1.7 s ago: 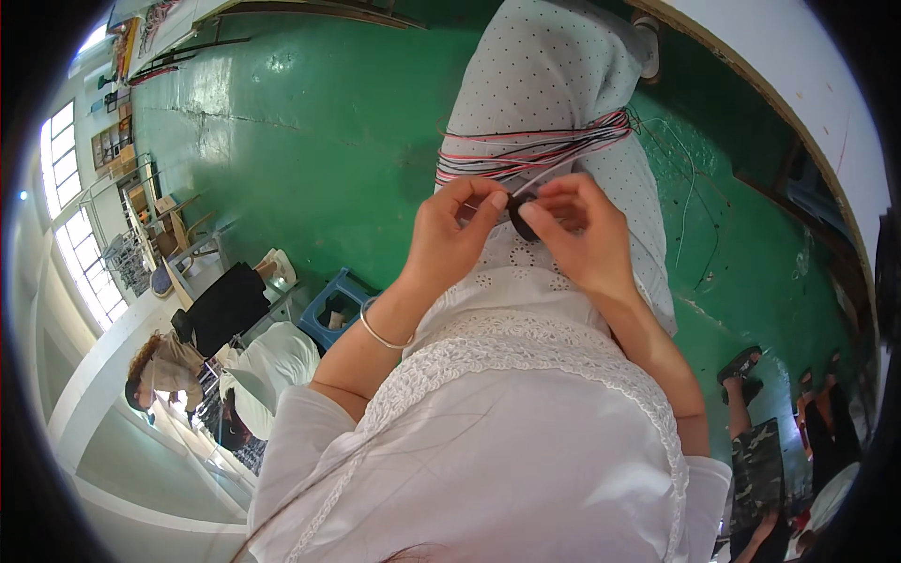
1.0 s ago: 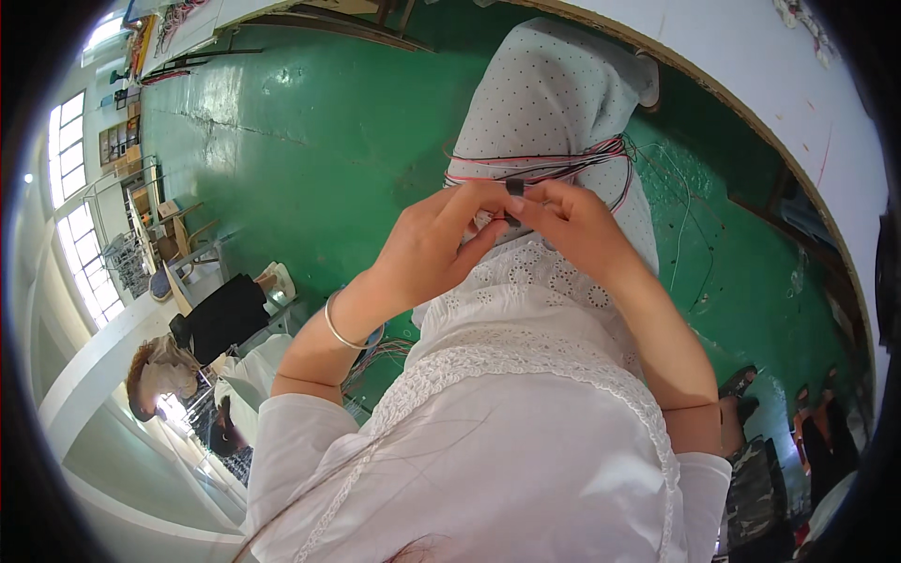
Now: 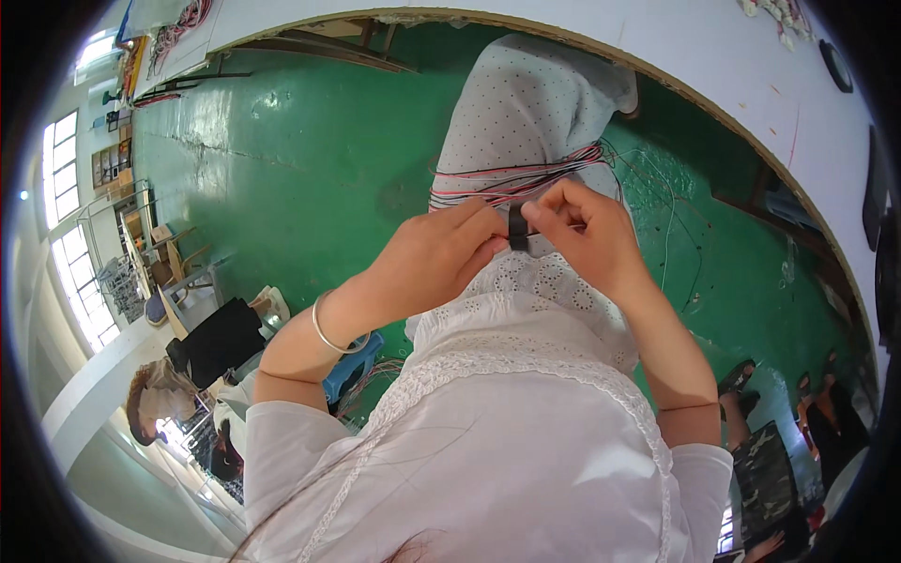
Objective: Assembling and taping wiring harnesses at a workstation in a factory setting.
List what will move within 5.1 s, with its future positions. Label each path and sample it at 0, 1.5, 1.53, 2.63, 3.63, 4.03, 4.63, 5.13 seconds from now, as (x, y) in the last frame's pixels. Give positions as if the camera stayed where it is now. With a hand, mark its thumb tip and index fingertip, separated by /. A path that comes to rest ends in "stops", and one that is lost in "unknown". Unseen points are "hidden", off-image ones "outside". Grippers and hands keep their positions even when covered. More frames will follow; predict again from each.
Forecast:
black tape roll with brown core: (518, 227) (542, 192) (544, 192) (582, 254) (580, 255) (570, 203) (596, 270) (573, 217)
red, white and black wire harness: (507, 234) (532, 221) (532, 222) (553, 229) (572, 240) (570, 228) (591, 236) (575, 208)
left hand: (497, 246)/(493, 236) (509, 218)/(507, 222) (510, 218)/(508, 223) (514, 221)/(511, 241) (545, 227)/(536, 257) (558, 235)/(548, 223) (553, 237)/(547, 258) (551, 215)/(548, 214)
right hand: (532, 213)/(546, 233) (557, 188)/(542, 192) (561, 193)/(546, 193) (594, 228)/(596, 239) (613, 243)/(598, 247) (578, 212)/(578, 233) (635, 239)/(623, 248) (591, 209)/(595, 235)

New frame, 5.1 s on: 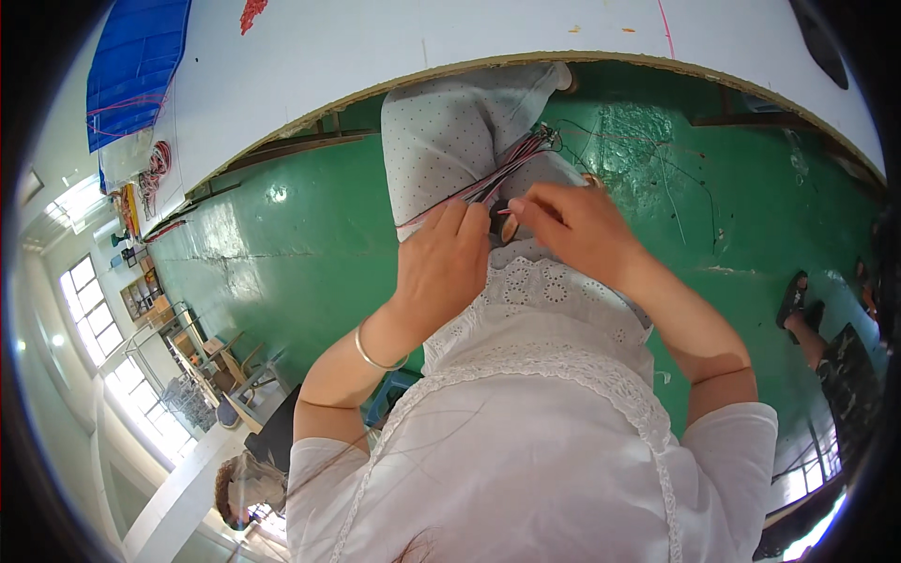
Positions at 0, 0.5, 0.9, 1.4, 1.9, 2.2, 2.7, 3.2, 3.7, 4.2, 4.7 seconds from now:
black tape roll with brown core: (504, 221) (531, 258) (529, 224) (543, 244) (513, 191) (537, 247) (522, 215) (537, 245) (523, 205) (536, 247) (512, 185)
red, white and black wire harness: (503, 213) (524, 236) (519, 225) (534, 225) (517, 215) (534, 224) (521, 210) (524, 223) (522, 213) (530, 217) (520, 212)
left hand: (485, 228)/(480, 229) (491, 240)/(494, 259) (507, 237)/(496, 234) (495, 239)/(506, 264) (514, 225)/(505, 217) (492, 238)/(504, 254) (505, 224)/(501, 223) (497, 227)/(501, 253) (518, 220)/(508, 221) (497, 230)/(499, 241) (513, 222)/(505, 223)
right hand: (513, 207)/(536, 228) (549, 231)/(546, 248) (529, 198)/(547, 203) (559, 200)/(553, 217) (516, 196)/(518, 218) (556, 204)/(548, 232) (533, 198)/(547, 224) (549, 198)/(539, 211) (523, 193)/(534, 208) (550, 187)/(569, 213) (521, 199)/(545, 215)

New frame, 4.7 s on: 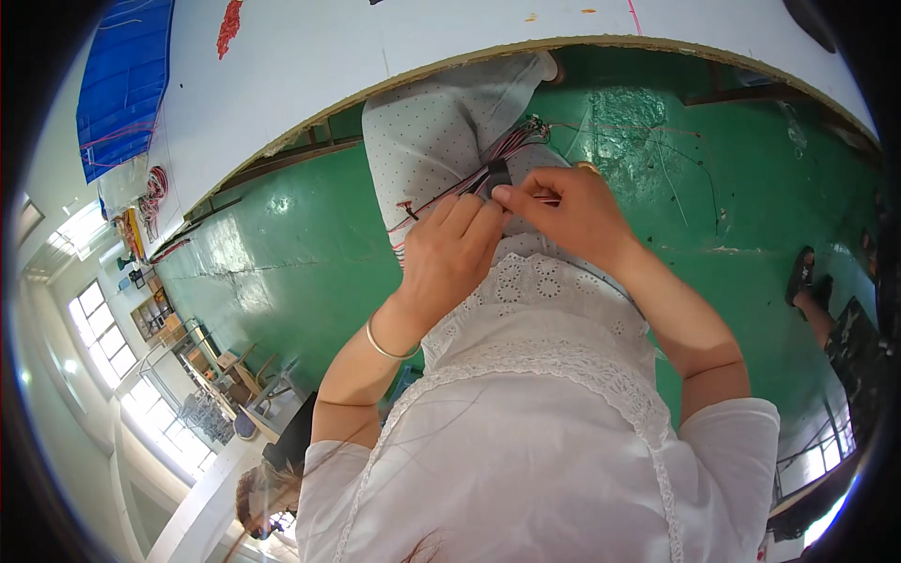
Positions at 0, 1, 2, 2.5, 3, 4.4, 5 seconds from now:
black tape roll with brown core: (497, 180) (526, 234) (539, 217) (520, 180) (536, 245) (548, 242) (535, 188)
red, white and black wire harness: (507, 207) (526, 222) (525, 210) (525, 204) (552, 212) (544, 209) (530, 212)
left hand: (501, 218)/(492, 219) (502, 231)/(496, 222) (505, 231)/(506, 233) (514, 229)/(504, 229) (493, 232)/(497, 270) (517, 232)/(516, 247) (519, 224)/(513, 218)
right hand: (507, 194)/(534, 208) (535, 199)/(547, 205) (559, 166)/(565, 193) (520, 168)/(517, 194) (566, 200)/(557, 208) (560, 206)/(564, 211) (542, 199)/(549, 192)

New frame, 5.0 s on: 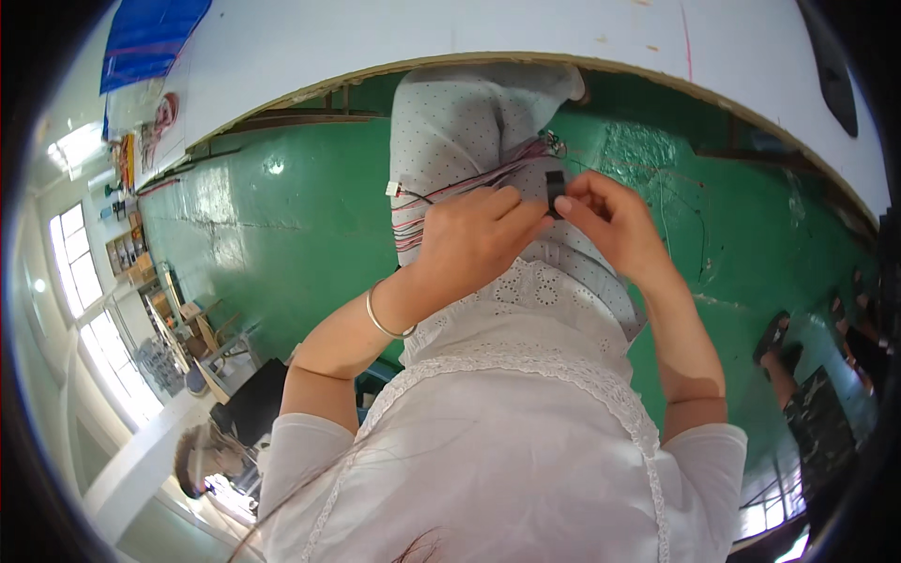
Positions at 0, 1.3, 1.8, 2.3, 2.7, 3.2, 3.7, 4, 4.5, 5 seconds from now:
black tape roll with brown core: (556, 194) (501, 156) (496, 208) (507, 216) (586, 202) (746, 24) outside stops
red, white and black wire harness: (548, 215) (435, 61) (494, 180) (502, 194) (510, 195) (383, 139) (474, 225) (529, 254) (595, 255) (664, 264)
left hand: (535, 223)/(532, 216) (477, 114)/(501, 94) (484, 194)/(485, 183) (490, 202)/(491, 197) (484, 210)/(479, 208) (314, 177)/(306, 180) (352, 267)/(350, 266) (253, 296)/(250, 297) (292, 306)/(285, 302) (637, 248)/(685, 233)
right hand: (561, 206)/(568, 202) (511, 118)/(505, 117) (501, 201)/(505, 187) (506, 208)/(511, 198) (570, 194)/(571, 196) (739, 14)/outside (611, 147)/(611, 172) (761, 251)/(761, 247) (826, 304)/(816, 300) (677, 284)/(662, 302)

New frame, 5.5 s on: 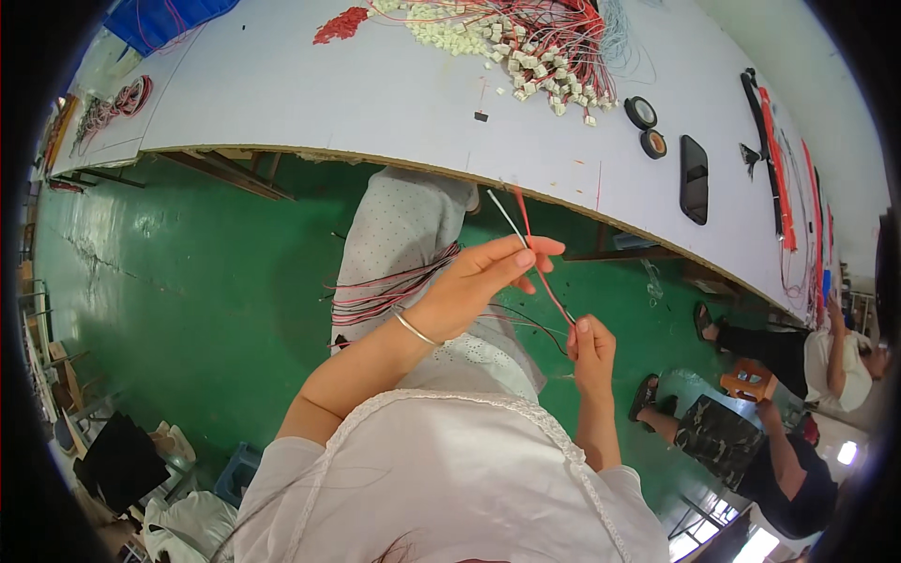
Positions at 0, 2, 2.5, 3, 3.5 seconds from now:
red, white and black wire harness: (555, 300) (543, 282) (513, 267) (516, 266) (507, 266)
left hand: (530, 254)/(554, 260) (511, 272)/(516, 264) (495, 269)/(501, 252) (422, 43)/(425, 35) (394, 38)/(393, 32)
right hand: (582, 319)/(570, 344) (533, 282)/(527, 275) (531, 246)/(525, 247) (528, 254)/(523, 256) (519, 254)/(517, 255)

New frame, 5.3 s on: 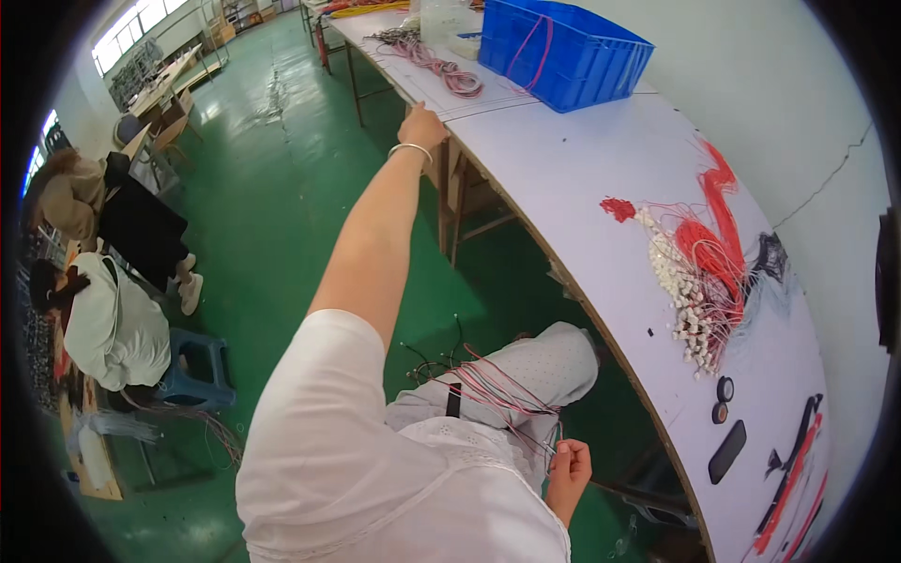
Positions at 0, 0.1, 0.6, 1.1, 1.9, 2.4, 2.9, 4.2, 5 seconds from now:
red, white and black wire harness: (550, 448) (550, 453) (566, 424) (583, 438) (600, 401) (609, 400) (606, 399) (595, 378) (580, 376)
left hand: (446, 130)/(437, 124) (456, 124)/(446, 120) (795, 376)/(796, 374) (544, 194)/(546, 192) (578, 373)/(584, 376) (582, 374)/(585, 377) (584, 375)/(585, 376) (583, 380)/(591, 374) (570, 385)/(573, 381)
right hand: (561, 447)/(558, 449) (564, 451)/(560, 453) (570, 432)/(569, 431) (592, 435)/(590, 433) (595, 391)/(599, 390) (600, 389)/(607, 386) (596, 385)/(602, 383) (601, 380)/(594, 375) (591, 374)/(571, 376)

